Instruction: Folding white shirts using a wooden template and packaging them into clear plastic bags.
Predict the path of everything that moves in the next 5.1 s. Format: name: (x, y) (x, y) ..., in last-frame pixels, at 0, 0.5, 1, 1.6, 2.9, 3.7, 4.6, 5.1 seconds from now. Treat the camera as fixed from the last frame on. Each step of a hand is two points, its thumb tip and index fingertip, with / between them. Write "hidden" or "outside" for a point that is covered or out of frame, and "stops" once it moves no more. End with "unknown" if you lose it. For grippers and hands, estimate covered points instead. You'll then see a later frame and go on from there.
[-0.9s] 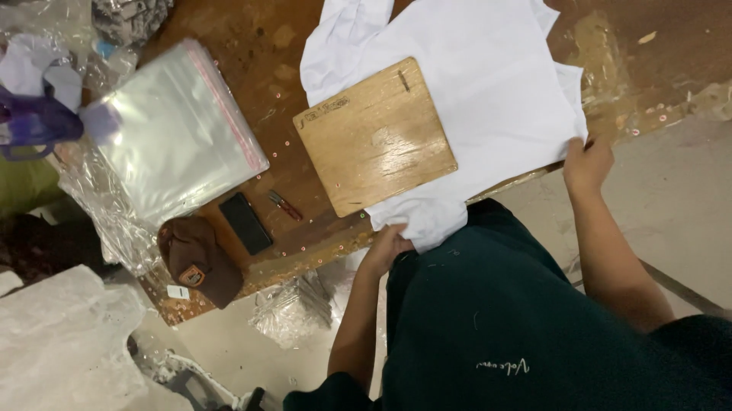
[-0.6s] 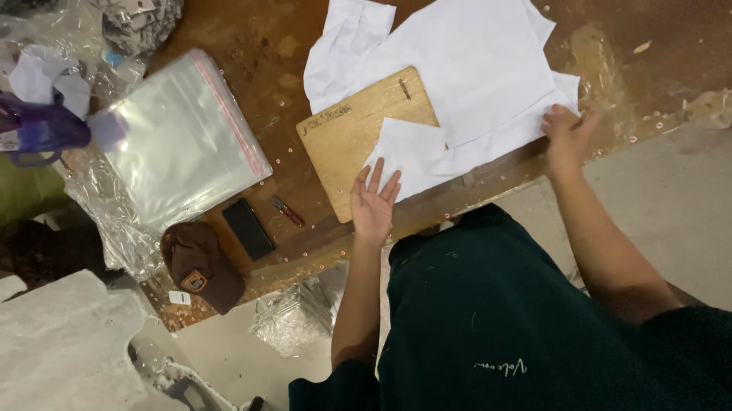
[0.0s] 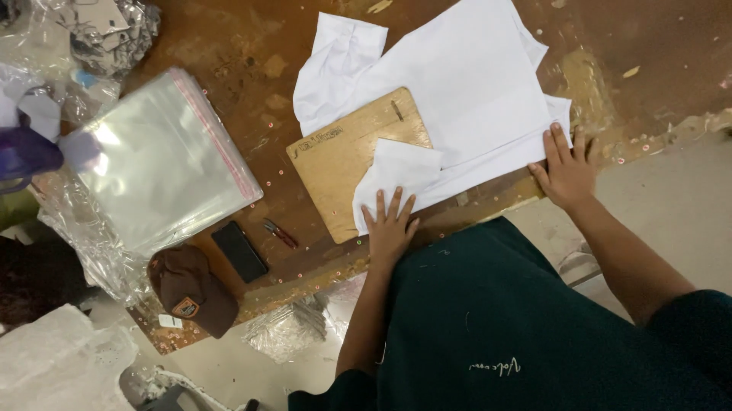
white shirt: (452, 114) (428, 99) (430, 116) (428, 137) (446, 136) (383, 176) (355, 188) (364, 160)
wooden folding board: (366, 163) (366, 163) (366, 163) (366, 163) (366, 163) (362, 168) (351, 162) (389, 145)
left hand: (419, 220)/(414, 195) (310, 67)/(291, 58) (341, 140)/(340, 129) (351, 139)/(338, 123) (443, 168)/(416, 155) (441, 209)/(454, 197) (333, 246)/(330, 255) (392, 240)/(390, 228)
right hand: (532, 166)/(547, 131) (468, 10)/outside (495, 50)/(496, 43) (431, 93)/(437, 62) (514, 65)/(537, 31) (378, 102)/(381, 107) (338, 141)/(337, 129) (436, 118)/(411, 113)

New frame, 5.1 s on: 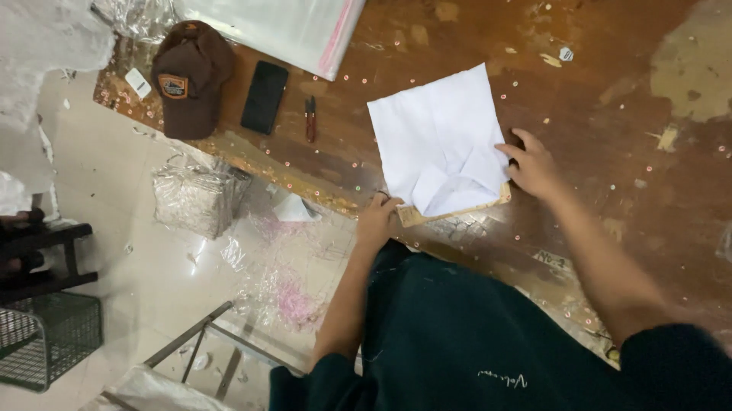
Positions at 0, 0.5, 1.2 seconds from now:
white shirt: (439, 140) (445, 142) (455, 143)
left hand: (391, 213)/(400, 203) (400, 194)/(394, 187) (432, 123)/(435, 99)
right hand: (512, 168)/(500, 147) (502, 160)/(510, 161) (468, 217)/(464, 219)

